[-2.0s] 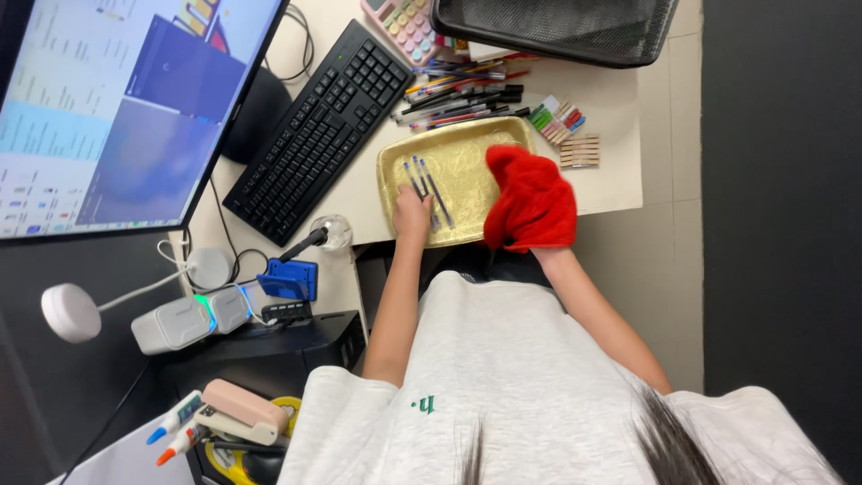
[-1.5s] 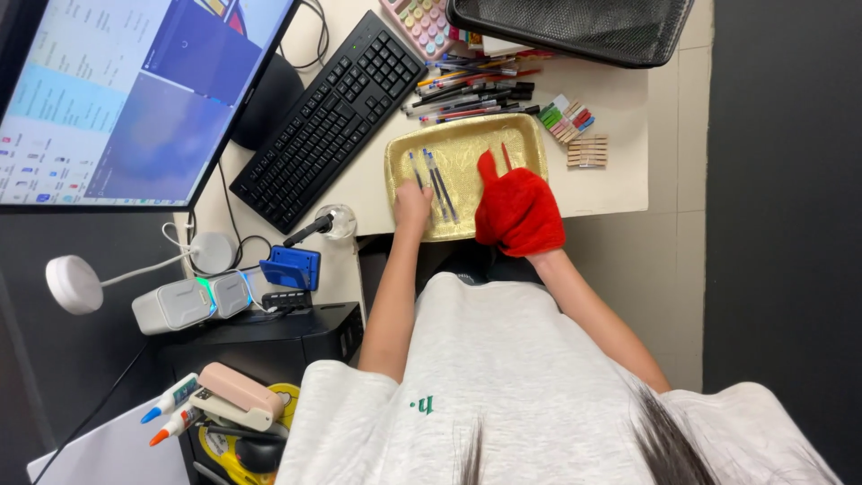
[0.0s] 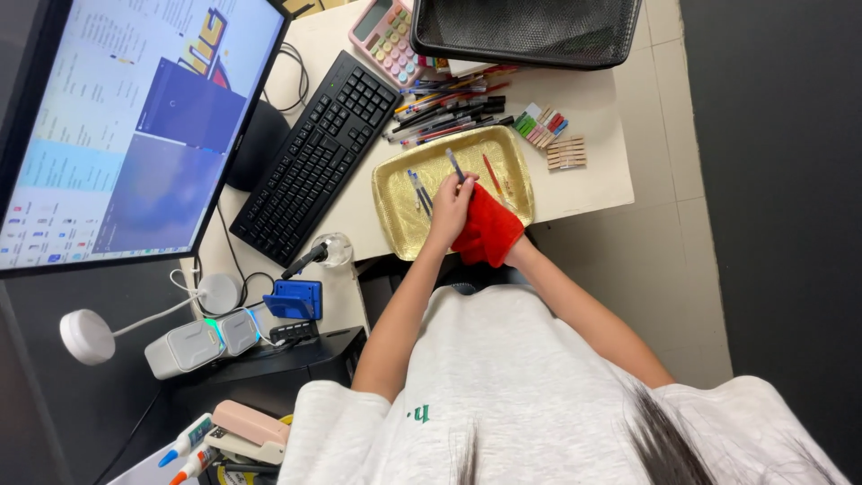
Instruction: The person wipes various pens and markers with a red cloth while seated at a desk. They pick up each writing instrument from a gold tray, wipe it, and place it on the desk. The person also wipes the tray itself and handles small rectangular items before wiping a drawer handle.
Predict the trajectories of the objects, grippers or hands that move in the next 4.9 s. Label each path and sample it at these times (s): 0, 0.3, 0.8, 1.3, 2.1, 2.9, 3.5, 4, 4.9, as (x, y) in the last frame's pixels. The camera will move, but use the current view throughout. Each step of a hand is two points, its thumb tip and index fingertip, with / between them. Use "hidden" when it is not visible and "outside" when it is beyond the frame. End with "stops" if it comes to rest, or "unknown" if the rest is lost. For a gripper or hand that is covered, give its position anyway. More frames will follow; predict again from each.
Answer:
red cloth: (488, 226) (488, 244) (519, 232) (506, 227) (505, 226) (497, 208) (504, 227) (489, 223) (516, 228)
blue-capped pen: (459, 172) (467, 114) hidden hidden hidden hidden hidden hidden hidden
blue-capped pen: (422, 198) (422, 198) (422, 198) (422, 203) (461, 225) (497, 238) hidden hidden hidden
left hand: (467, 178)/(471, 175) (461, 125)/(458, 118) (429, 203)/(418, 205) (442, 218)/(432, 230) (450, 211)/(458, 221) (499, 230)/(498, 248) (457, 129)/(449, 113) (476, 205)/(476, 199) (469, 182)/(467, 187)
right hand: (476, 205)/(464, 188) (479, 218)/(466, 206) (515, 210)/(492, 194) (498, 212)/(480, 196) (506, 189)/(495, 197) (516, 188)/(499, 198) (530, 206)/(512, 195) (518, 197)/(491, 195) (506, 222)/(484, 207)

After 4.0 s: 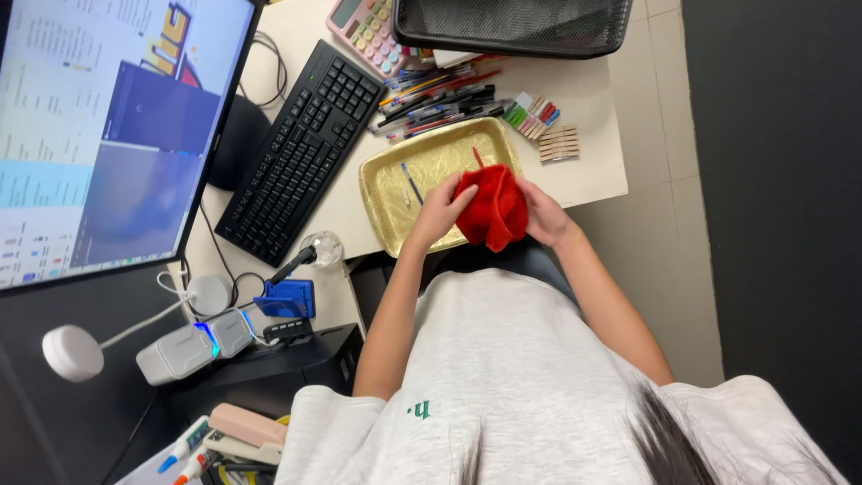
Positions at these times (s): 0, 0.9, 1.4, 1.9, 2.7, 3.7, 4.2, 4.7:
red cloth: (492, 207) (519, 211) (510, 209) (512, 203) (500, 193) (590, 182) (570, 183) (548, 181)
blue-capped pen: (415, 190) (415, 190) (421, 181) (469, 227) hidden hidden hidden hidden
red pencil: (478, 159) (478, 159) (478, 159) (478, 159) (478, 159) (478, 159) (500, 166) (506, 160)
left hand: (477, 189)/(477, 183) (469, 166)/(467, 172) (451, 203)/(442, 212) (479, 225)/(476, 231) (500, 213)/(501, 231) (478, 134)/(463, 140) (491, 187)/(478, 191) (541, 183)/(535, 187)
right hand: (520, 179)/(492, 178) (509, 206)/(485, 191) (478, 214)/(479, 195) (473, 216)/(488, 206) (519, 179)/(500, 175) (580, 160)/(562, 136) (538, 187)/(538, 160) (552, 157)/(529, 161)

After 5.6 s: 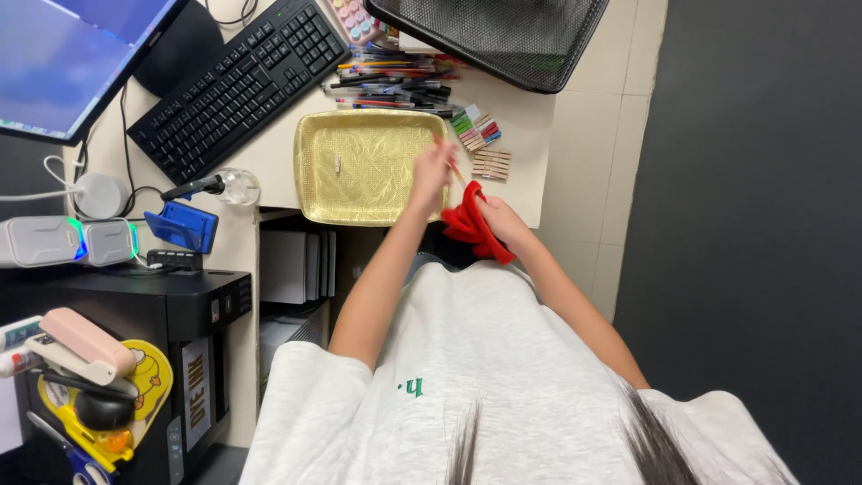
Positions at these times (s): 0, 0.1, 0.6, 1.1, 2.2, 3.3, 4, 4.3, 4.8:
red cloth: (473, 225) (475, 231) (508, 221) (492, 218) (392, 165) (382, 136) stops
red pencil: (451, 164) (425, 136) hidden hidden hidden hidden hidden hidden hidden
small wooden clothespin: hidden hidden hidden hidden (342, 201) (518, 164) (491, 146) (436, 155) (350, 177)
card of colored clothespins: (475, 128) (475, 128) (475, 128) (475, 128) hidden (476, 91) (456, 140) (397, 163) (297, 199)
left hand: (448, 143)/(457, 149) (414, 113)/(426, 118) (429, 146)/(431, 144) (430, 186)/(429, 172) (358, 193)/(350, 182) (476, 109)/(457, 110) (448, 152)/(451, 143) (415, 163)/(409, 145) (346, 184)/(335, 169)
right hand: (475, 192)/(467, 209) (475, 203)/(468, 217) (513, 194)/(499, 196) (513, 235)/(498, 220) (438, 219)/(413, 212) (527, 167)/(528, 163) (506, 148)/(504, 142) (451, 157)/(455, 152) (367, 170)/(371, 165)

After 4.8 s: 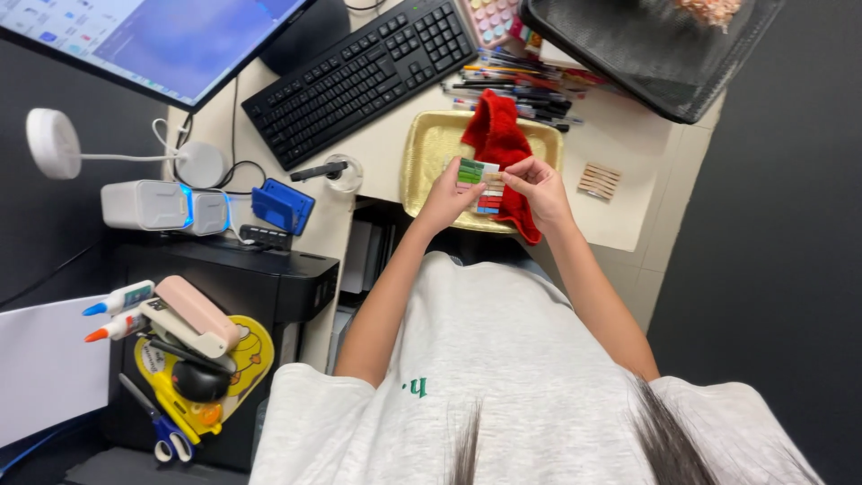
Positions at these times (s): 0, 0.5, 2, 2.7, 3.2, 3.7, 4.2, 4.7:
red cloth: (502, 145) (502, 145) (502, 145) (502, 145) (502, 145) (502, 145) (502, 145) (500, 120)
small wooden clothespin: (494, 176) (455, 178) hidden hidden hidden hidden hidden hidden
card of colored clothespins: (481, 186) (433, 187) (417, 192) (426, 189) (429, 190) (436, 184) (516, 132) (605, 116)
left hand: (485, 183)/(475, 167) (446, 185)/(443, 169) (428, 184)/(422, 178) (439, 185)/(432, 175) (443, 185)/(434, 176) (452, 183)/(447, 173) (502, 133)/(507, 133) (508, 126)/(508, 112)
right hand: (507, 174)/(512, 169) (466, 179)/(471, 172) (457, 173)/(454, 165) (456, 184)/(455, 181) (456, 184)/(454, 180) (465, 185)/(466, 182) (528, 142)/(528, 134) (604, 136)/(623, 122)

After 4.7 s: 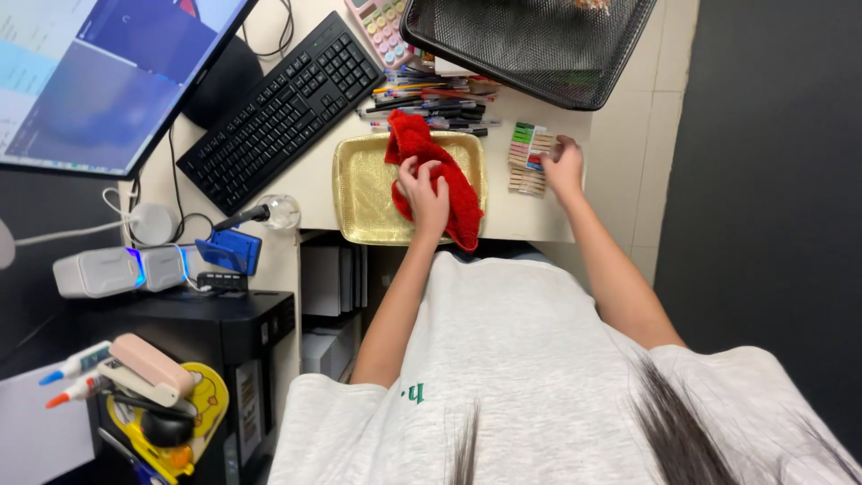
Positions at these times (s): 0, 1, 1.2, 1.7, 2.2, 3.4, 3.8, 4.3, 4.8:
red cloth: (434, 175) (426, 215) (421, 250) (344, 306) (296, 420) (235, 457) outside (298, 426) (279, 456)
card of colored clothespins: (532, 147) (490, 125) stops
clear spray bottle with black nozzle: (272, 213) (272, 213) (272, 213) (272, 213) (272, 213) (289, 257) (385, 307) (408, 311) (403, 318)
left hand: (443, 178)/(440, 165) (463, 223)/(470, 214) (471, 252)/(479, 244) (341, 302)/(347, 296) (334, 326)/(323, 314) (292, 347)/(286, 340) (314, 376)/(296, 372) (348, 336)/(335, 332) (342, 348)/(334, 343)
right hand: (544, 154)/(558, 136) (465, 208)/(457, 199) (463, 212)/(453, 207) (400, 247)/(376, 252) (361, 315)/(347, 309) (257, 273)/(242, 258) (352, 346)/(345, 338) (365, 343)/(366, 328) (368, 358)/(373, 336)

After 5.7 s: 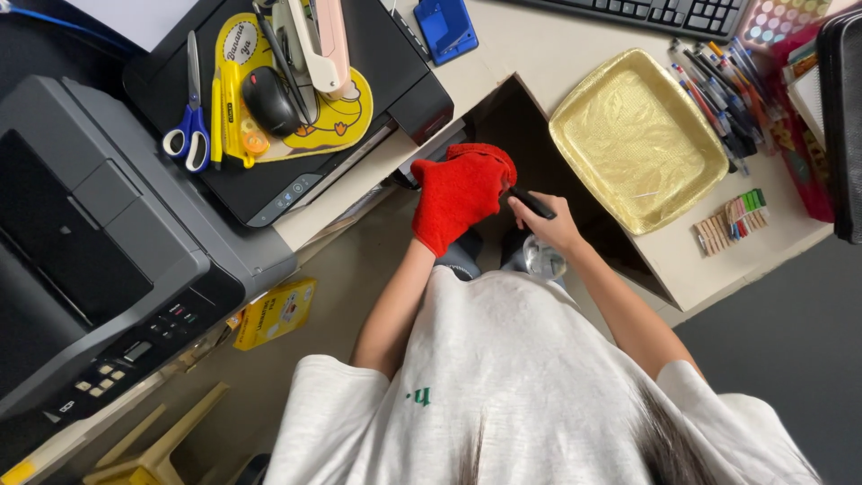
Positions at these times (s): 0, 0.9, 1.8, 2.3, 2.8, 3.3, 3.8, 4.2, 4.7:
red cloth: (459, 194) (457, 195) (470, 198) (466, 185) (464, 149) (492, 137) (515, 167) (501, 181) (490, 193)
clear spray bottle with black nozzle: (541, 240) (543, 237) (543, 227) (538, 41) (546, 87) (563, 195) (608, 214) (612, 210) (619, 191)
left hand: (491, 189)/(490, 176) (490, 193)/(488, 180) (505, 198)/(507, 186) (468, 153)/(480, 150) (462, 129)/(475, 112) (480, 117)/(485, 116) (519, 161)/(520, 144) (488, 183)/(493, 177) (478, 196)/(480, 188)
right hand: (509, 203)/(518, 217) (502, 219)/(513, 211) (503, 211)/(507, 199) (513, 51)/outside (538, 55)/(541, 37) (544, 188)/(538, 175) (588, 218)/(572, 208) (595, 210)/(579, 203) (598, 182)/(583, 172)

